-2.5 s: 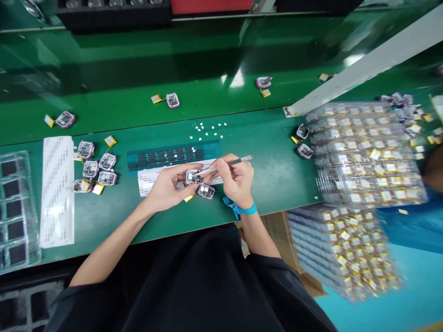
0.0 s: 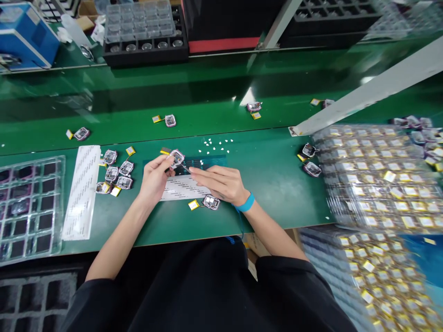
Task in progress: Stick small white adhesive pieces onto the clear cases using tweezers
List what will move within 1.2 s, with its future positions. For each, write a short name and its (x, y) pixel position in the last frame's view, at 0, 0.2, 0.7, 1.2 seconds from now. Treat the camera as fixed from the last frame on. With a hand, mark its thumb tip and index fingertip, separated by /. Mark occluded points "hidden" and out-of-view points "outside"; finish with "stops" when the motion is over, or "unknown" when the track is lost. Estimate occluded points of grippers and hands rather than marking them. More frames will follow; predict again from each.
clear watch case with yellow battery: (176, 158) (167, 158) (175, 163) (177, 161)
left hand: (177, 157)/(174, 160) (172, 158)/(164, 163) (178, 164)/(168, 170) (184, 161)/(177, 160)

